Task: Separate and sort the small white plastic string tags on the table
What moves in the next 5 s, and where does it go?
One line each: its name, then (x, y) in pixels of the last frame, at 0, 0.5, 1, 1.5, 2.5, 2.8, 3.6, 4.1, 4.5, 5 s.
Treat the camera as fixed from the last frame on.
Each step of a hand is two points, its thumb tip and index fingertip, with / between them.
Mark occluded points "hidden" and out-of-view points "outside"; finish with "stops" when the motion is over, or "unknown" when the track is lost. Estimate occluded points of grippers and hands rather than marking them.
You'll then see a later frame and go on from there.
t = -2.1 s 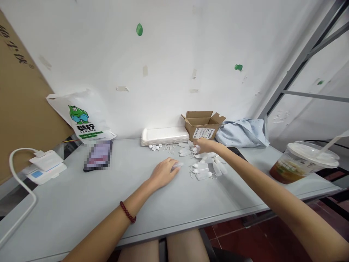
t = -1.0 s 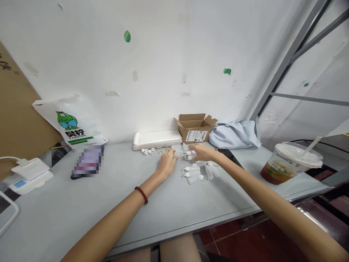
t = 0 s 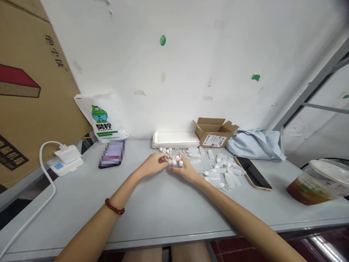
left hand: (167, 163)/(170, 162) (175, 165)/(175, 166) (171, 156)/(171, 162) (171, 152)/(172, 158) (177, 158)/(178, 160) (176, 158)/(175, 163) (173, 153)/(174, 157) (172, 166)/(173, 162) (174, 165)/(174, 165) (176, 167)/(178, 166)
right hand: (170, 168)/(173, 160) (173, 169)/(177, 162) (173, 171)/(176, 165) (172, 171)/(176, 166) (172, 170)/(172, 164) (170, 170)/(172, 166) (171, 171)/(172, 164) (172, 171)/(174, 163) (173, 170)/(175, 162) (176, 172)/(178, 165)

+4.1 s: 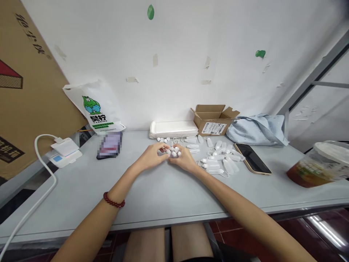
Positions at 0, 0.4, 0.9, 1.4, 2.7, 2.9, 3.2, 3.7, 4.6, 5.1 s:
small white plastic cap: hidden hidden hidden hidden hidden hidden hidden (168, 153) (156, 232) (175, 246)
left hand: (168, 154)/(170, 151) (171, 153)/(171, 154) (172, 155)/(175, 154) (172, 152)/(170, 155) (173, 152)/(170, 156) (172, 154)/(173, 153) (173, 152)/(169, 156) (168, 153)/(161, 160) (142, 186)/(138, 202) outside/(175, 239)

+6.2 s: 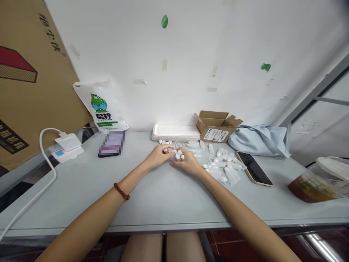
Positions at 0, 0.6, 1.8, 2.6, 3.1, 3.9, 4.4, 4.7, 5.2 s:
left hand: (174, 155)/(176, 151) (172, 154)/(169, 159) (172, 153)/(170, 157) (173, 155)/(170, 156) (165, 141)/(162, 148) (177, 159)/(177, 155) (173, 157)/(172, 159) (174, 155)/(170, 158) (175, 153)/(170, 161)

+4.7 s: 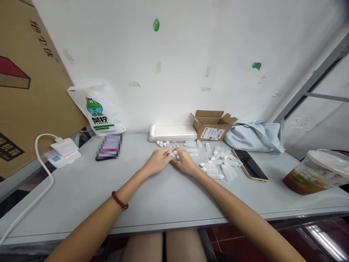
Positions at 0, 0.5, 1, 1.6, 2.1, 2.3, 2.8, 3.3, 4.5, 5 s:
handful of white plastic caps: (166, 154) (164, 154) (162, 154) (163, 154) (163, 154) (164, 155) (166, 155) (158, 150) (160, 152) (160, 153)
left hand: (171, 155)/(168, 158) (172, 152)/(168, 161) (172, 153)/(174, 154) (172, 154)/(165, 161) (172, 154)/(166, 161) (172, 155)/(169, 157) (172, 157)/(170, 158) (164, 145)/(163, 152) (167, 151)/(169, 154) (172, 157)/(170, 160)

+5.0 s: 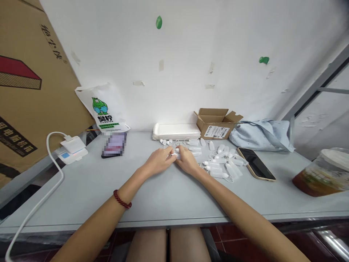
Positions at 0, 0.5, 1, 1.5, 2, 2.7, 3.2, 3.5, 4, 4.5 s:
handful of white plastic caps: (164, 151) (164, 152) (165, 153) hidden hidden hidden (170, 158) (167, 158) (171, 157) (156, 147)
left hand: (175, 155)/(173, 158) (174, 153)/(170, 162) (176, 156)/(170, 160) (177, 155)/(171, 163) (178, 155)/(172, 164) (176, 153)/(170, 163) (177, 153)/(169, 163) (175, 153)/(169, 162) (176, 154)/(171, 163) (162, 141)/(162, 144)

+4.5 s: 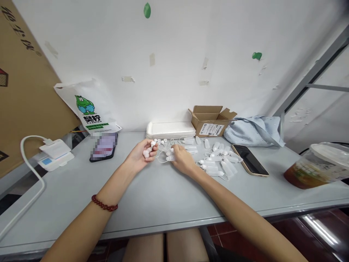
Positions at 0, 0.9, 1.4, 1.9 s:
handful of white plastic caps: (149, 149) (163, 154) stops
left hand: (155, 142)/(156, 145) (170, 155)/(171, 159) (167, 153)/(169, 155) (169, 154)/(162, 161)

